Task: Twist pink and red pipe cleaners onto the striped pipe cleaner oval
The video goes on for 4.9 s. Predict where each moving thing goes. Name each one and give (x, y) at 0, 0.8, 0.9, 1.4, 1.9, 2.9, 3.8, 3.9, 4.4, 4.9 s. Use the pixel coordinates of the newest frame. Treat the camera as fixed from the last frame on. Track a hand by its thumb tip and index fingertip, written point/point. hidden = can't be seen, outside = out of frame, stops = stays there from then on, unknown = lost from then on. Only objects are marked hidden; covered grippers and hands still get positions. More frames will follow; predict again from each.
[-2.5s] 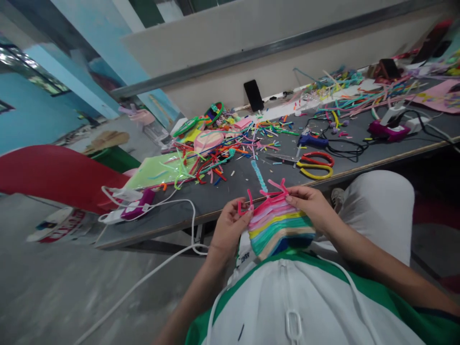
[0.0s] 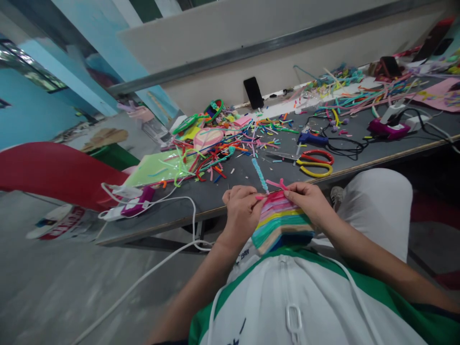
left hand: (263, 198)/(266, 198) (271, 200)/(278, 201) (276, 198)/(283, 199) (286, 177)/(281, 180) (280, 168)/(281, 168) (256, 208)/(254, 205) (258, 202)/(257, 201) (259, 203)/(257, 203) (261, 211)/(264, 205) (252, 208)/(246, 207)

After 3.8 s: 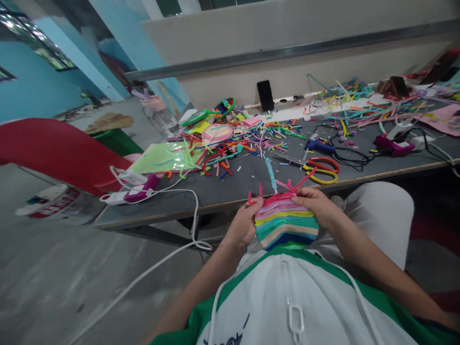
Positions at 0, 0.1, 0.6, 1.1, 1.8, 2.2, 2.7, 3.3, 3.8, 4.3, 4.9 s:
striped pipe cleaner oval: (285, 222) (285, 223) (285, 223) (283, 218) (281, 219) (278, 218) (277, 217) (274, 220) (269, 187) (266, 178) (266, 178)
left hand: (265, 200)/(263, 201) (266, 202)/(263, 202) (268, 210)/(270, 205) (258, 207)/(251, 205) (255, 206)/(249, 200) (252, 205)/(246, 198) (257, 206)/(253, 198) (260, 208)/(255, 198) (257, 225)/(258, 216) (254, 205)/(256, 198) (247, 205)/(253, 193)
right hand: (293, 200)/(292, 197) (293, 201)/(293, 197) (294, 204)/(287, 199) (300, 198)/(294, 193) (305, 195)/(297, 192) (307, 194)/(303, 182) (293, 202)/(292, 200) (294, 200)/(292, 202) (303, 208)/(299, 205) (289, 195)/(290, 198) (288, 205)/(288, 208)

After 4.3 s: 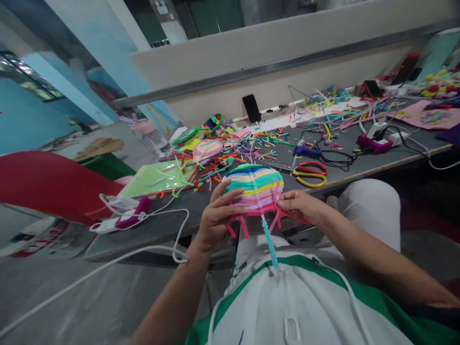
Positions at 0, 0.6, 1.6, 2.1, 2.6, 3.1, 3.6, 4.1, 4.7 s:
striped pipe cleaner oval: (254, 190) (255, 189) (261, 191) (261, 191) (257, 186) (255, 186) (265, 223) (268, 231) (266, 236)
left hand: (245, 217)/(246, 211) (239, 218)/(243, 205) (280, 207)/(281, 208) (275, 207)/(285, 200) (229, 218)/(213, 193) (235, 203)/(241, 191) (251, 206)/(251, 199) (258, 211)/(257, 206) (258, 213)/(258, 209)
right hand: (278, 203)/(281, 206) (278, 214)/(279, 216) (274, 213)/(277, 215) (276, 212)/(279, 214) (282, 213)/(285, 217) (286, 191)/(286, 204) (290, 192)/(287, 195) (285, 196)/(286, 196) (282, 200)/(282, 199)

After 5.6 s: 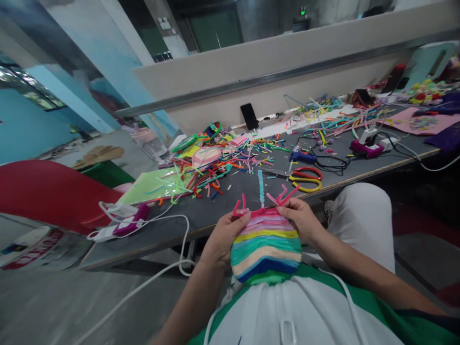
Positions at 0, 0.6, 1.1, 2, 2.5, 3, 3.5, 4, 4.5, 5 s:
striped pipe cleaner oval: (266, 245) (278, 217) (272, 226) (269, 236) stops
left hand: (253, 215)/(255, 215) (235, 216)/(215, 202) (250, 206)/(256, 201) (251, 216)/(254, 213) (251, 218)/(252, 216) unknown
right hand: (279, 209)/(282, 211) (293, 197)/(297, 199) (290, 200)/(294, 202) (283, 207)/(287, 210) (281, 209)/(287, 212) (280, 207)/(285, 210) (279, 209)/(279, 207) (279, 211)/(280, 207) (279, 210)/(281, 206) (276, 213)/(273, 210)

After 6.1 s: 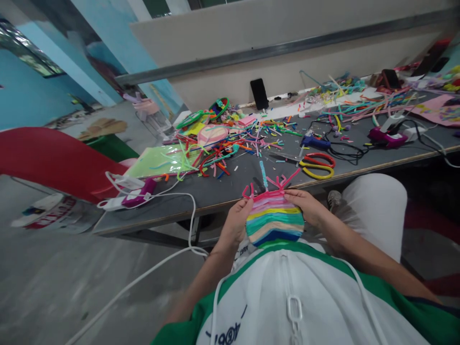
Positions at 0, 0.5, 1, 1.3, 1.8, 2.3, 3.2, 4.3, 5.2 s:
striped pipe cleaner oval: (274, 218) (274, 219) (266, 197) (273, 191) (290, 177) (279, 169) (268, 176) (269, 185) (268, 185)
left hand: (254, 201)/(258, 201) (259, 211)/(263, 208) (247, 197)/(249, 190) (252, 198)/(255, 193) (236, 197)/(237, 191) (251, 206)/(252, 199) (262, 211)/(263, 208) (257, 207)/(258, 208) (256, 206)/(257, 208)
right hand: (284, 197)/(281, 193) (284, 208)/(277, 204) unknown

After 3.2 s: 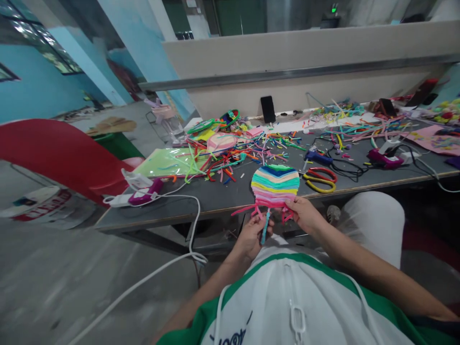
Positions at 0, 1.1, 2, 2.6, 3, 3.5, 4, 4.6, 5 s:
striped pipe cleaner oval: (275, 186) (275, 194) stops
left hand: (267, 219)/(268, 217) (263, 214)/(262, 215) (261, 213)/(262, 216) (259, 212)/(263, 215) (263, 214)/(261, 218) (265, 215)/(262, 219) (264, 215)/(262, 219) (263, 219)/(263, 219) (266, 229)/(267, 218)
right hand: (284, 201)/(281, 199) (287, 210)/(282, 208) (285, 210)/(280, 208) (293, 209)/(288, 212) (293, 213)/(292, 219) (292, 211)/(290, 218) (292, 211)/(290, 218) (287, 220)/(287, 223) (286, 222)/(288, 223)

